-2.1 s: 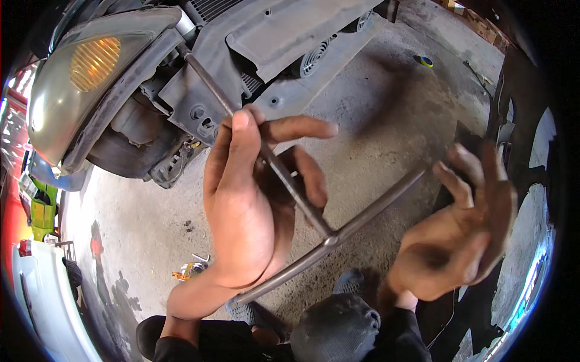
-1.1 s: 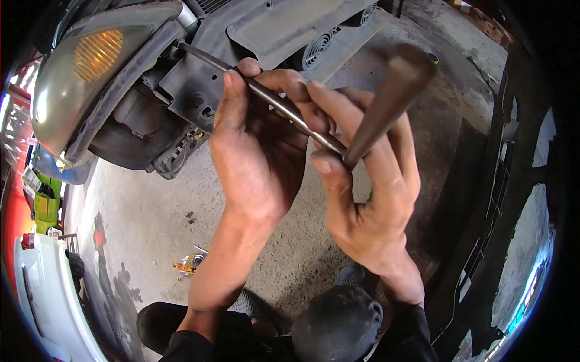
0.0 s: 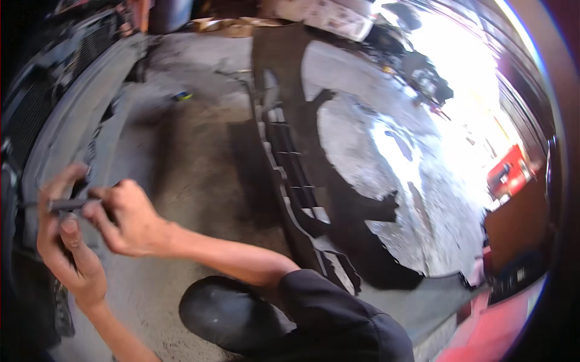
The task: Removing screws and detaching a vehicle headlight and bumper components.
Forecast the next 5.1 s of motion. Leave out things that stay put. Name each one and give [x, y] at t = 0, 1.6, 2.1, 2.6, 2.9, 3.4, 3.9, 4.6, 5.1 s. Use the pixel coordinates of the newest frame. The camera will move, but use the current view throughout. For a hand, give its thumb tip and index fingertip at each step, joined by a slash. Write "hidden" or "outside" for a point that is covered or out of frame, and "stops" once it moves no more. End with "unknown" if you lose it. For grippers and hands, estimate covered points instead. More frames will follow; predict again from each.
metal T-handle socket wrench: [65, 206] [57, 184] [64, 176] [95, 170] [95, 175] [76, 181] [83, 178] [81, 186] [86, 199]
left hand: [61, 218]/[67, 186] [74, 155]/[74, 165] [56, 159]/[60, 160] [36, 230]/[42, 211] [30, 274]/[36, 257] [48, 195]/[62, 188] [52, 184]/[63, 178] [51, 186]/[65, 179] [45, 191]/[59, 186]
right hand: [91, 211]/[101, 213] [91, 243]/[76, 207] [125, 141]/[97, 154] [144, 163]/[132, 151] [155, 166]/[138, 145] [138, 151]/[107, 145] [159, 144]/[149, 126] [135, 156]/[137, 157] [150, 206]/[144, 181]

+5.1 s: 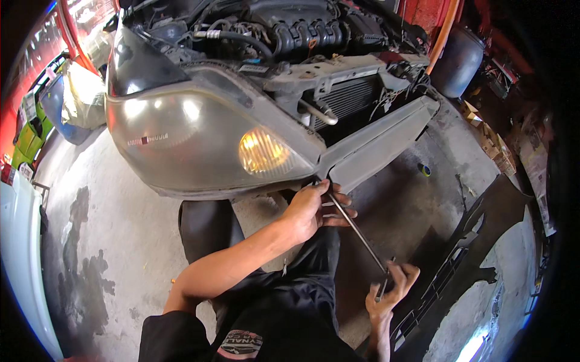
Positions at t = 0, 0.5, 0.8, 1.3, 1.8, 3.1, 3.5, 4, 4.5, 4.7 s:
metal T-handle socket wrench: [357, 233] [351, 231] [355, 235] [351, 231] [356, 236] [351, 241] [356, 229] [355, 236] [358, 235] [349, 241]
left hand: [326, 181]/[340, 192] [323, 182]/[332, 192] [320, 177]/[328, 188] [322, 176]/[328, 184] [328, 180]/[333, 188] [328, 179]/[329, 199] [326, 184]/[337, 191] [321, 181]/[333, 191] stops
right hand: [383, 281]/[393, 268] [373, 274]/[361, 262] [372, 276]/[391, 254] [362, 277]/[372, 258] [369, 274]/[367, 266] [383, 268]/[342, 280] [368, 279]/[364, 266] [376, 273]/[372, 270] [368, 275]/[370, 264] [382, 276]/[408, 256]

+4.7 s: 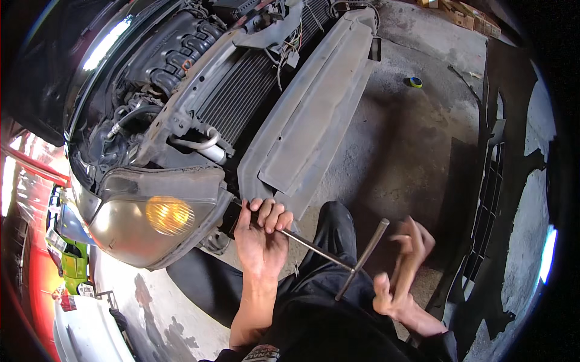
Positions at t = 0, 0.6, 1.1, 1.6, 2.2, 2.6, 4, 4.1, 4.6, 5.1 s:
metal T-handle socket wrench: [306, 244] [304, 244] [288, 261] [281, 272] [275, 273] [323, 250] hidden hidden hidden [374, 220]
left hand: [247, 199]/[255, 211] [247, 198]/[259, 210] [239, 196]/[250, 213] [241, 196]/[249, 215] [249, 199]/[255, 214] [304, 209]/[320, 239] [147, 263]/[159, 245] [145, 264]/[157, 243] [158, 259]/[168, 233] [152, 256]/[166, 227]
right hand: [358, 274]/[384, 239] [340, 285]/[324, 278] [342, 294]/[318, 304] [343, 311]/[338, 314] [346, 297]/[325, 292] [364, 270]/[370, 235] [257, 193]/[250, 177] [259, 192]/[254, 176] [269, 182]/[258, 166] [271, 178]/[263, 163]

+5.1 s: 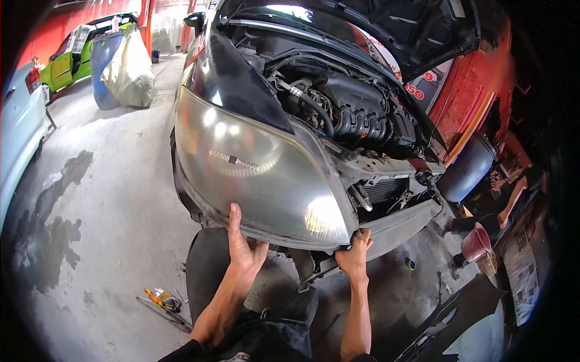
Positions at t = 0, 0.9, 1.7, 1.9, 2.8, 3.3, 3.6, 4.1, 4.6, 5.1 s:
car headlight assembly: [261, 176] [260, 171] [258, 171] [234, 173] [243, 177] [250, 170] [255, 166] [260, 174] [255, 185] [259, 187]
left hand: [230, 207]/[249, 197] [234, 205]/[253, 198] [246, 212]/[262, 206] [236, 217]/[248, 210] [221, 214]/[243, 204] [180, 186]/[205, 173] [186, 152]/[194, 154] [194, 176]/[189, 173] [186, 179]/[182, 169] [188, 179]/[187, 168]
right hand: [341, 249]/[345, 237] [350, 256]/[361, 239] [198, 278]/[203, 277] [215, 302]/[213, 300] [287, 204]/[332, 163] [307, 188]/[337, 163] [314, 183]/[340, 160] [342, 185]/[357, 170] [315, 199]/[343, 179] [307, 191]/[340, 167]

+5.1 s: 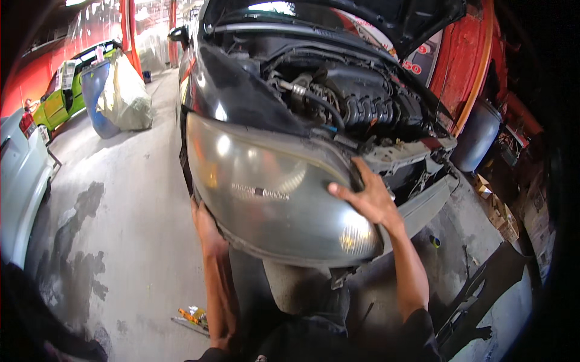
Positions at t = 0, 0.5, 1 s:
left hand: [205, 197]/[202, 185] [204, 207]/[204, 195] [198, 209]/[200, 197]

